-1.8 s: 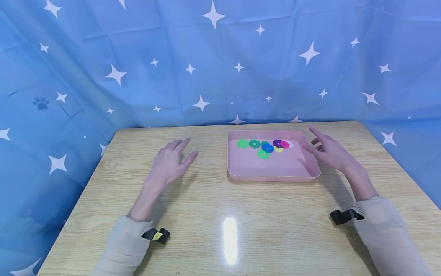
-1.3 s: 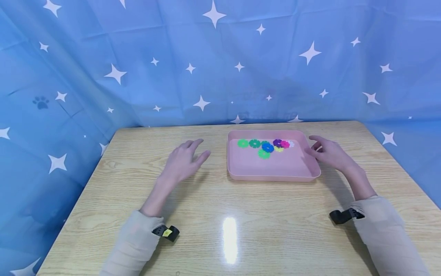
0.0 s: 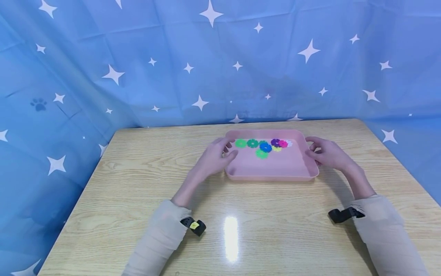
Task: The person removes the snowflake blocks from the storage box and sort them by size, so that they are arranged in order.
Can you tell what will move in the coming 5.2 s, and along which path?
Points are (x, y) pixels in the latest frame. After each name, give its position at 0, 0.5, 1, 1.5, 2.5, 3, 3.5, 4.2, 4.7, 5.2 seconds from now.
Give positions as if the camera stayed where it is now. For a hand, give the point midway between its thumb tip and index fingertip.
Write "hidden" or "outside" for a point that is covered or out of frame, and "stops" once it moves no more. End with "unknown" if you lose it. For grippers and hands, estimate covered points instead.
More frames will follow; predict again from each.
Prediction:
light green snowflake block: (240, 143) (240, 143) (242, 145) (245, 151) (248, 157) (245, 149) (230, 144) (212, 144) (215, 147) (217, 149)
left hand: (242, 146) (251, 145) (252, 143) (252, 148) (260, 156) (251, 146) (236, 141) (217, 142) (219, 144) (220, 147)

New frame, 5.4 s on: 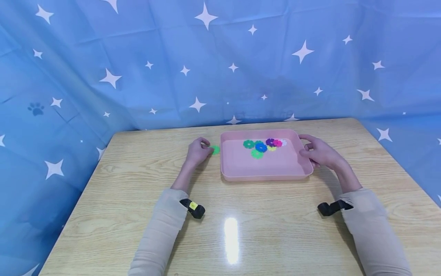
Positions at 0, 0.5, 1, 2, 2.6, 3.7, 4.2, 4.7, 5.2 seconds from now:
dark green snowflake block: (249, 144) (249, 144) (249, 144) (249, 144) (248, 149) (239, 142) (225, 141) (207, 141) (200, 147)
left hand: (216, 147) (222, 140) (240, 139) (254, 145) (254, 148) (245, 137) (229, 136) (211, 138) (204, 144)

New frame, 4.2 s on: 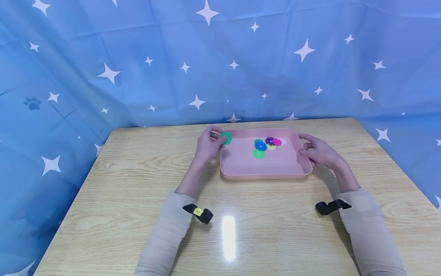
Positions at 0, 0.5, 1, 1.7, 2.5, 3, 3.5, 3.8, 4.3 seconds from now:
dark green snowflake block: (225, 139) (207, 139) (199, 145) (201, 147) stops
left hand: (230, 134) (211, 136) (204, 142) (205, 144) (206, 144) (213, 139) (228, 138) (239, 140) (256, 147)

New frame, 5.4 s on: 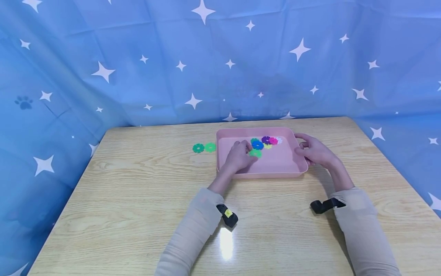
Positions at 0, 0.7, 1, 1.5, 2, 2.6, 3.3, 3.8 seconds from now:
light green snowflake block: (256, 153) (251, 151) (247, 144) (230, 137) (213, 135) (193, 139) (185, 146) (186, 149)
left hand: (260, 154) (254, 147) (249, 141) (232, 133) (215, 132) (194, 136) (187, 143) (187, 145)

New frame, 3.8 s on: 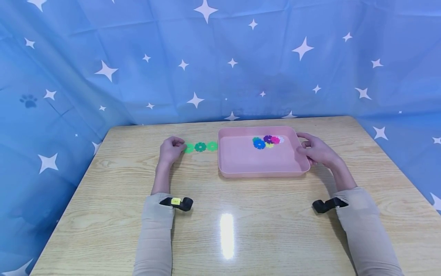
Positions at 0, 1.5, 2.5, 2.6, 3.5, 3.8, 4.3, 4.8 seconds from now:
left hand: (189, 144) (224, 134) (258, 148) (259, 148) (264, 142) (266, 144) (264, 146) (258, 142)

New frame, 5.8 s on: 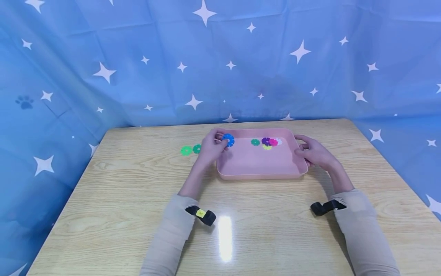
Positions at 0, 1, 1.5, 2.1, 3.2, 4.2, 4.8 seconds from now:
blue snowflake block: (228, 140) (190, 140) (172, 148) (174, 150) stops
left hand: (233, 136) (195, 136) (177, 144) (177, 147) (187, 141) (229, 137) (255, 142)

